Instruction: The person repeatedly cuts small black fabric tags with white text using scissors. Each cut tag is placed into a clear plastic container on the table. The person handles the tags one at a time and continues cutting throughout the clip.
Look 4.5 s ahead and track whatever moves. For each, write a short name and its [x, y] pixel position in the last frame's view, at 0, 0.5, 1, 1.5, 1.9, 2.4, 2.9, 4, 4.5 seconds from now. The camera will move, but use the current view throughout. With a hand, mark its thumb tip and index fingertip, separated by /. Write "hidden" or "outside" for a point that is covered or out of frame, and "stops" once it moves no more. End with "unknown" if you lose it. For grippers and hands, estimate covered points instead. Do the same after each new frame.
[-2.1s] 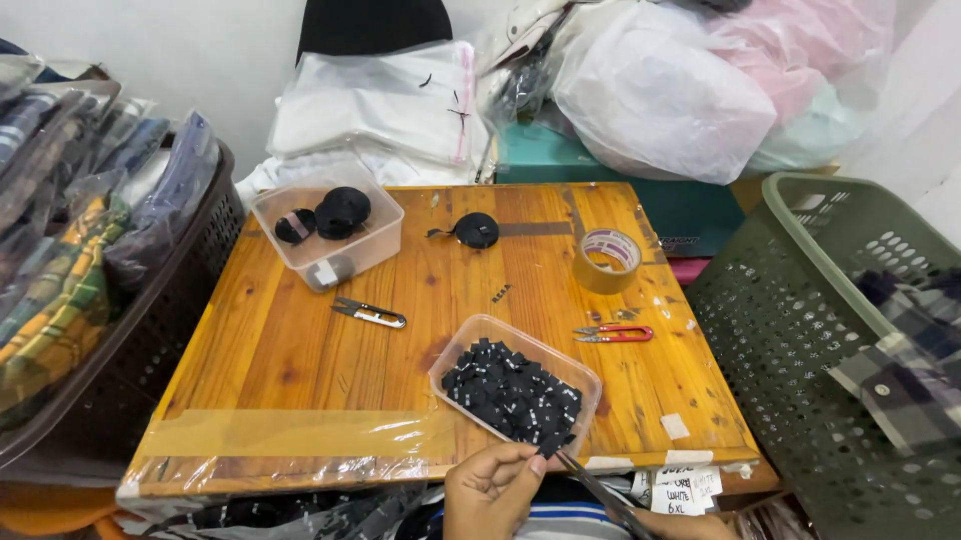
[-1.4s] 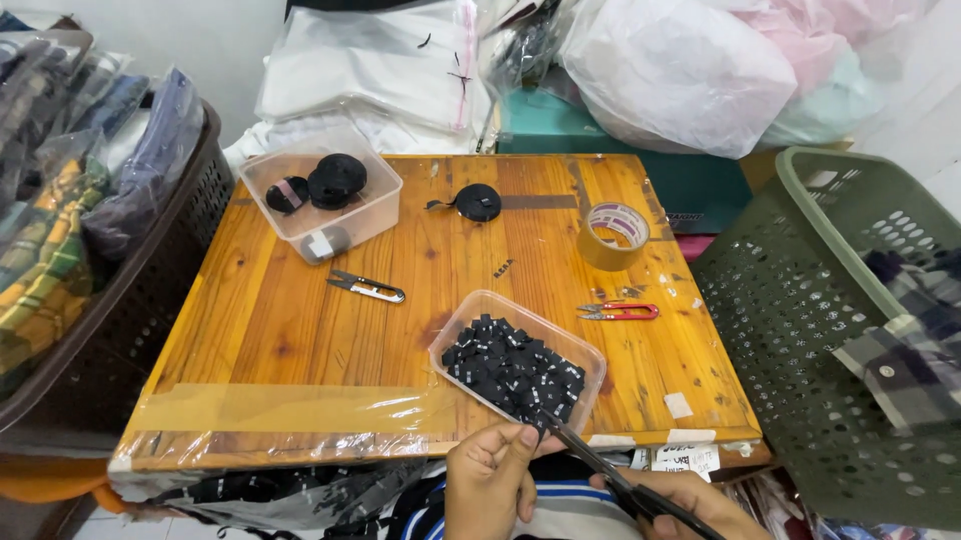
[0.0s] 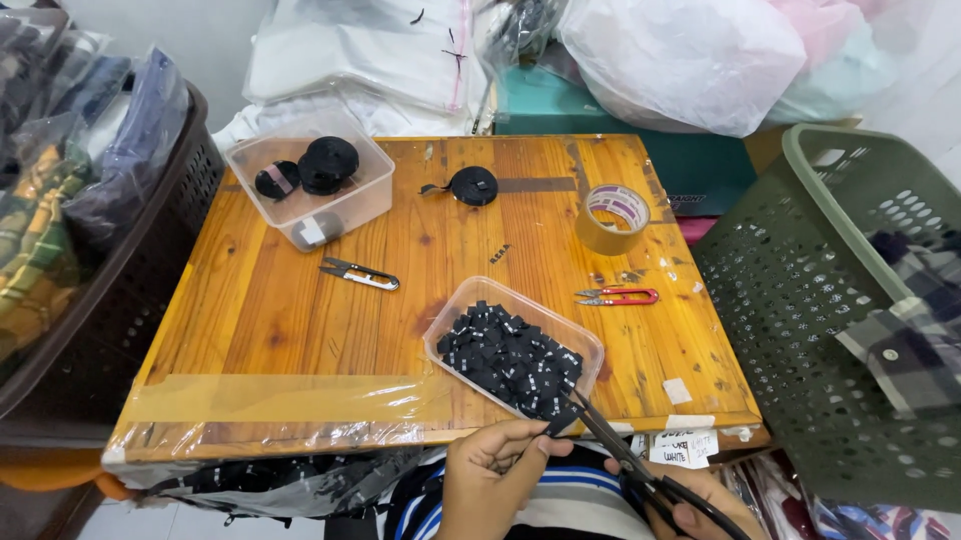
large black scissors: [640, 472] [631, 486] [624, 489] [622, 491] [620, 489] [665, 458] [637, 399] [642, 482] [633, 483]
black fabric tag strip: [557, 423] [545, 418] [545, 421] [543, 423] [539, 422] [537, 420] [568, 442] [560, 425] [553, 430]
left hand: [546, 442]/[550, 431] [535, 427]/[543, 428] [538, 428]/[552, 431] [537, 431]/[548, 432] [535, 428]/[548, 431] [535, 422]/[550, 433] [563, 450]/[572, 450] [548, 436]/[558, 433] [547, 438]/[554, 435]
right hand: [676, 502]/[624, 463] [678, 525]/[618, 464] [635, 507]/[595, 475] [636, 507]/[594, 479] [633, 509]/[592, 480] [687, 515]/[632, 460] [579, 437]/[599, 383] [639, 502]/[601, 476] [632, 497]/[594, 482]

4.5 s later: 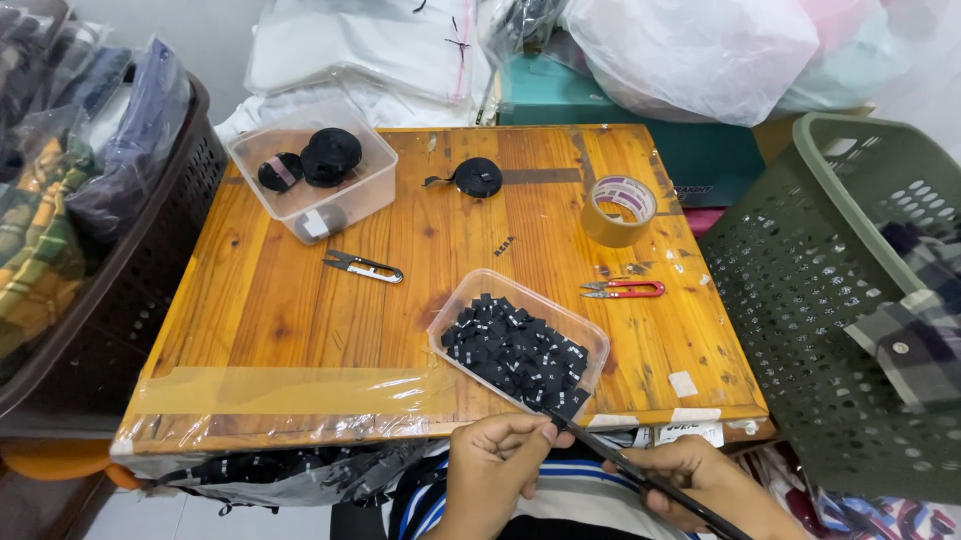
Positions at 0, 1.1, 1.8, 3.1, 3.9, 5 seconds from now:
large black scissors: [637, 474] [636, 464] [652, 398] [627, 469] [626, 467] [664, 394]
black fabric tag strip: [557, 422] [549, 414] [583, 451] [557, 419] [550, 414] [589, 432]
left hand: [550, 429]/[558, 427] [544, 420]/[552, 419] [582, 466]/[579, 444] [550, 424]/[565, 431] [547, 418]/[562, 426] [574, 450]/[576, 451]
right hand: [636, 488]/[598, 472] [637, 478]/[604, 473] [597, 443]/[617, 390] [627, 486]/[601, 481] [618, 485]/[597, 482] [632, 443]/[630, 383]

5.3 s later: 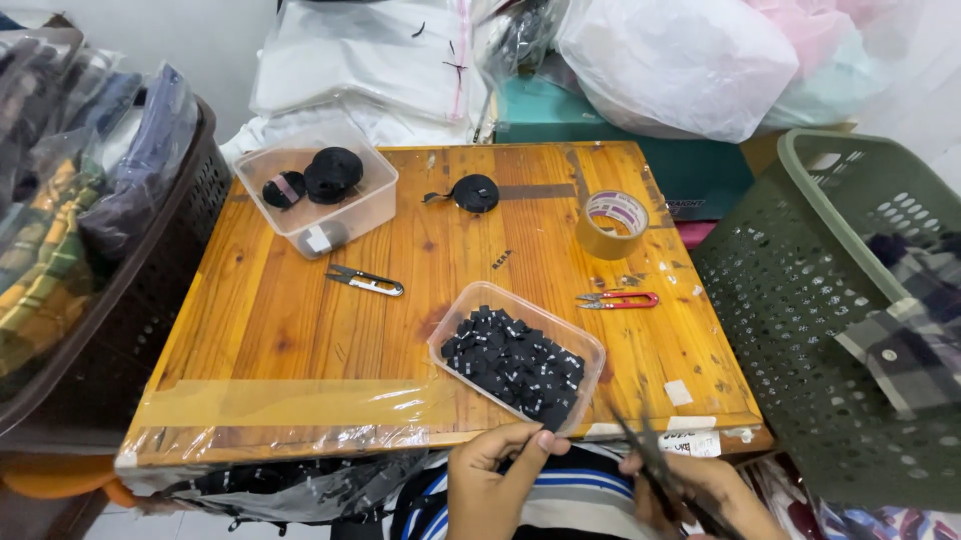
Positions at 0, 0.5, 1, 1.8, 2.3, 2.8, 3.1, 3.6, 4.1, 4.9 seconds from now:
large black scissors: [659, 471] [638, 479] [625, 475] [648, 438] [635, 405] [657, 429] [656, 489] [633, 477] [630, 475] [646, 397]
black fabric tag strip: [554, 418] [559, 416] [556, 422] [565, 442] [566, 463] [571, 428] [553, 421] [562, 427] [557, 427] [582, 442]
left hand: [550, 434]/[559, 436] [557, 429]/[566, 426] [554, 429]/[565, 431] [570, 453]/[567, 441] [590, 474]/[578, 457] [562, 449]/[564, 443] [546, 439]/[549, 434] [560, 439]/[567, 436] [558, 435]/[565, 434] [577, 452]/[574, 425]
right hand: [668, 523]/[618, 474] [638, 495]/[605, 485] [614, 488]/[589, 479] [644, 483]/[611, 424] [591, 446]/[603, 398] [661, 512]/[616, 414] [661, 522]/[635, 480] [616, 496]/[606, 494] [607, 491]/[613, 500] [598, 433]/[608, 388]

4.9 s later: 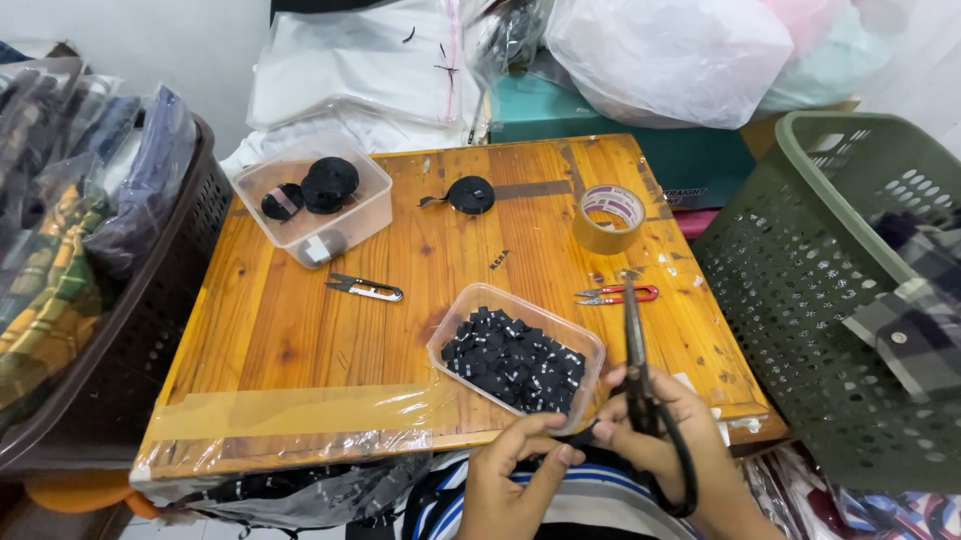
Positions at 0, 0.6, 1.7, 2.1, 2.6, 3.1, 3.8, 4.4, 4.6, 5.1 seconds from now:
large black scissors: [643, 391] [665, 483] [630, 469] [627, 458] [636, 425] [681, 447] [632, 474] [628, 472] [629, 466] [637, 428]
black fabric tag strip: [580, 440] [554, 414] [557, 425] [551, 417] [578, 455] [560, 424] [564, 429] [560, 431] [558, 424] [575, 458]
left hand: [572, 450]/[569, 423] [544, 432]/[551, 428] [554, 440]/[562, 436] [546, 431]/[552, 428] [588, 468]/[586, 467] [555, 444]/[558, 441] [560, 442]/[567, 441] [558, 441]/[567, 442] [557, 437]/[564, 441] [591, 472]/[588, 469]
right hand: [596, 430]/[604, 384] [675, 525]/[627, 480] [615, 484]/[604, 486] [612, 472]/[606, 472] [595, 456]/[607, 410] [695, 521]/[636, 440] [606, 489]/[603, 490] [602, 485]/[614, 496] [604, 479]/[610, 486] [593, 458]/[607, 416]

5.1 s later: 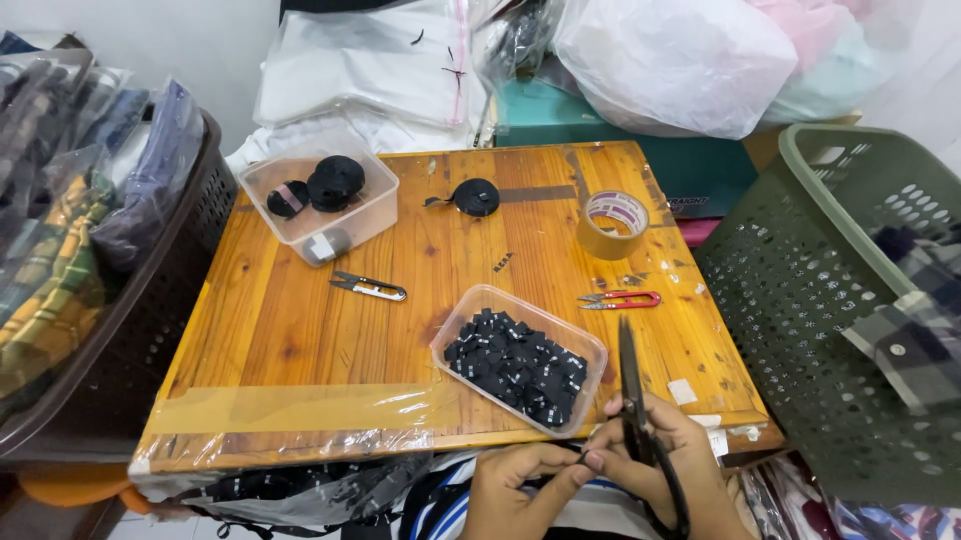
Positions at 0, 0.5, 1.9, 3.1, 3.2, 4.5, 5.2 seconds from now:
large black scissors: [637, 426] [686, 415] [627, 471] [665, 432] [661, 450] [628, 473] [637, 444]
black fabric tag strip: [575, 455] [580, 430] [564, 426] [573, 426] [558, 423] [561, 430] [576, 455]
left hand: [592, 468]/[588, 465] [569, 451]/[570, 448] [558, 438]/[563, 437] [562, 448]/[563, 444] [552, 440]/[555, 437] [558, 438]/[563, 441] [599, 477]/[596, 481]
right hand: [593, 455]/[607, 413] [658, 483]/[649, 406] [598, 497]/[596, 483] [636, 490]/[618, 407] [651, 512]/[617, 433] [603, 500]/[595, 486] [600, 469]/[605, 413]

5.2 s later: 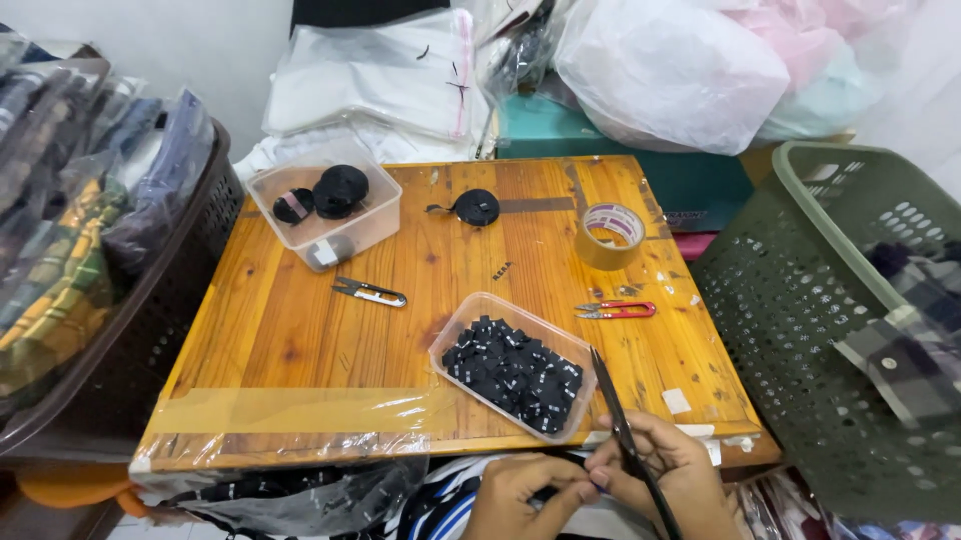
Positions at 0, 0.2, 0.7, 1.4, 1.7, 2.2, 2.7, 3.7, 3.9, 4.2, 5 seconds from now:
large black scissors: [631, 453] [626, 446] [647, 428] [638, 491] [628, 482] [629, 484] [621, 439] [637, 487] [635, 489] stops
black fabric tag strip: [571, 462] [571, 458] [586, 456] [559, 437] [561, 436] [557, 444] [564, 456] [549, 433] [544, 433] [533, 432] [543, 437]
left hand: [592, 483]/[589, 487] [589, 479]/[587, 478] [579, 472]/[573, 466] [559, 454]/[561, 451] [558, 453]/[562, 452] [558, 450]/[567, 458] [572, 477]/[559, 443] [545, 447]/[554, 447] [538, 445]/[546, 446] [530, 442]/[537, 444] [538, 446]/[546, 452]
right hand: [595, 477]/[600, 422] [593, 478]/[599, 420] [607, 452]/[616, 402] [625, 523]/[601, 486] [605, 510]/[583, 482] [605, 510]/[588, 486] [585, 461]/[587, 413] [616, 516]/[597, 495] [614, 512]/[592, 487] [617, 526]/[593, 493] [608, 526]/[588, 494]

